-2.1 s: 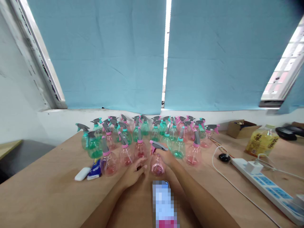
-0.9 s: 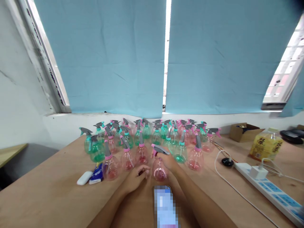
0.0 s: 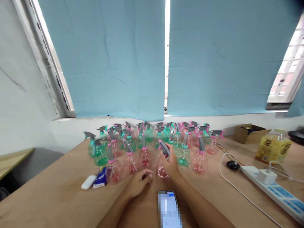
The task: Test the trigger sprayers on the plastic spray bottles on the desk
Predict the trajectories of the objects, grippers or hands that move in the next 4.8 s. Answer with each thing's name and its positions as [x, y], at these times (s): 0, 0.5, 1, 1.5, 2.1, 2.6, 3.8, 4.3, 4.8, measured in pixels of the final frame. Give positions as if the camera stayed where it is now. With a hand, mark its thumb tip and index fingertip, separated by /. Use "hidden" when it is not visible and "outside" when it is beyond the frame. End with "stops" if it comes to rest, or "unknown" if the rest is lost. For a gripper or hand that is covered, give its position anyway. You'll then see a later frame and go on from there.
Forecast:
pink spray bottle with grey head: [163, 165] [160, 156] stops
green spray bottle with grey head: [171, 143] [171, 143] [171, 143] [171, 143] [170, 149] [172, 155] [170, 172] [167, 173] [167, 174]
left hand: [152, 176]/[154, 176] [152, 175]/[154, 174] [152, 175]/[154, 175] [152, 175]/[154, 175] [152, 175]/[153, 175] [153, 176]/[155, 174] [159, 180]/[161, 172] [151, 167]/[151, 175] [151, 167]/[150, 174]
right hand: [162, 155]/[163, 146] [157, 156]/[161, 147] [158, 157]/[161, 148] [167, 150]/[166, 141] [167, 150]/[168, 149] [169, 149]/[174, 141] [164, 162]/[160, 158] [163, 163]/[157, 160] [164, 164]/[157, 161]

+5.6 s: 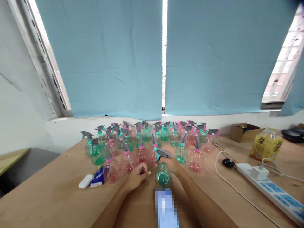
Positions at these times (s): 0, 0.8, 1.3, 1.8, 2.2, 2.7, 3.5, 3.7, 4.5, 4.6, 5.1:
green spray bottle with grey head: [163, 172] [163, 168] [170, 156] [169, 152] [169, 150] stops
green spray bottle with grey head: [181, 152] [181, 152] [181, 152] [181, 152] [181, 152] [181, 152] [181, 152] [184, 148] [179, 157] [177, 159] [166, 171]
right hand: [160, 161]/[156, 160] [161, 156]/[160, 156] [168, 153]/[172, 141] [167, 150]/[172, 141] [167, 152]/[169, 142] [167, 151]/[167, 143] [179, 146]/[188, 137] [177, 146]/[187, 137] [176, 146]/[183, 138] [175, 147]/[177, 140] [160, 161]/[155, 157]

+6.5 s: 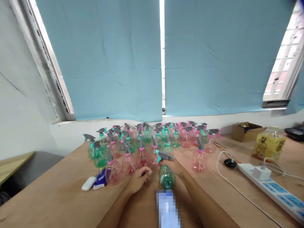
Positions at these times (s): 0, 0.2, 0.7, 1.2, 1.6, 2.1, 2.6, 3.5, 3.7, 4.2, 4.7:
green spray bottle with grey head: [167, 174] [167, 173] [166, 174] [168, 166] [179, 152] stops
pink spray bottle with grey head: [199, 159] [199, 159] [199, 159] [199, 159] [199, 159] [199, 159] [198, 157] [170, 172] [163, 171] stops
right hand: [161, 163]/[157, 163] [161, 163]/[156, 162] [162, 164]/[156, 161] [165, 155]/[164, 154] [176, 150]/[181, 144] [178, 149]/[184, 141] [194, 140]/[204, 131] [167, 161]/[161, 158] [159, 160]/[157, 158] [158, 161]/[155, 159] [158, 161]/[154, 158]

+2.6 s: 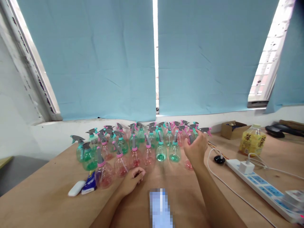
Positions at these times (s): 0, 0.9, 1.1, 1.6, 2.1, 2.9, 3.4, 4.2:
pink spray bottle with grey head: [190, 156] [163, 172] [156, 171] [155, 171] [155, 171] [155, 172] [162, 169] [190, 157]
left hand: [145, 173]/[144, 176] [146, 173]/[145, 177] [145, 173]/[144, 178] [146, 174]/[144, 178] [146, 174]/[144, 178] [145, 174]/[144, 178] [146, 176]/[145, 179] [119, 172]/[113, 171]
right hand: [187, 139]/[196, 131] [160, 162]/[154, 158] [152, 161]/[150, 159] [151, 162]/[148, 160] [151, 161]/[147, 160] [151, 161]/[148, 160] [161, 158]/[159, 156] [189, 149]/[204, 141]

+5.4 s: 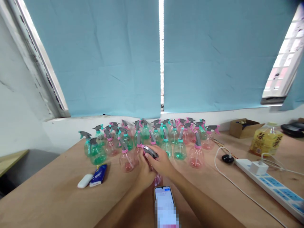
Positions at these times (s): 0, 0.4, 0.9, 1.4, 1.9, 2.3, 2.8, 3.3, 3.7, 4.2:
pink spray bottle with grey head: [154, 168] [157, 168] [162, 167] [162, 167] [161, 167] [161, 167] [161, 167] [145, 170] [122, 178] [109, 173]
left hand: [157, 163]/[147, 147] [155, 168]/[146, 150] [151, 170]/[152, 174] [150, 168]/[145, 175] [151, 168]/[145, 176] [150, 168]/[145, 176] [150, 168]/[145, 176] [150, 178]/[143, 158] [127, 184]/[120, 167] [114, 176]/[107, 163]
right hand: [147, 155]/[145, 147] [150, 155]/[148, 149] [158, 157]/[153, 155] [159, 157]/[154, 154] [158, 157]/[153, 154] [158, 157]/[152, 153] [157, 157]/[154, 156] unknown

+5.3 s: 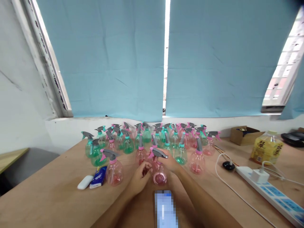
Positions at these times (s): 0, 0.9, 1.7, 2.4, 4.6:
pink spray bottle with grey head: hidden [161, 172] [161, 172] [162, 173] [126, 160]
left hand: [152, 169]/[152, 169] [151, 171]/[150, 174] [152, 172]/[151, 177] [153, 172]/[146, 182] unknown

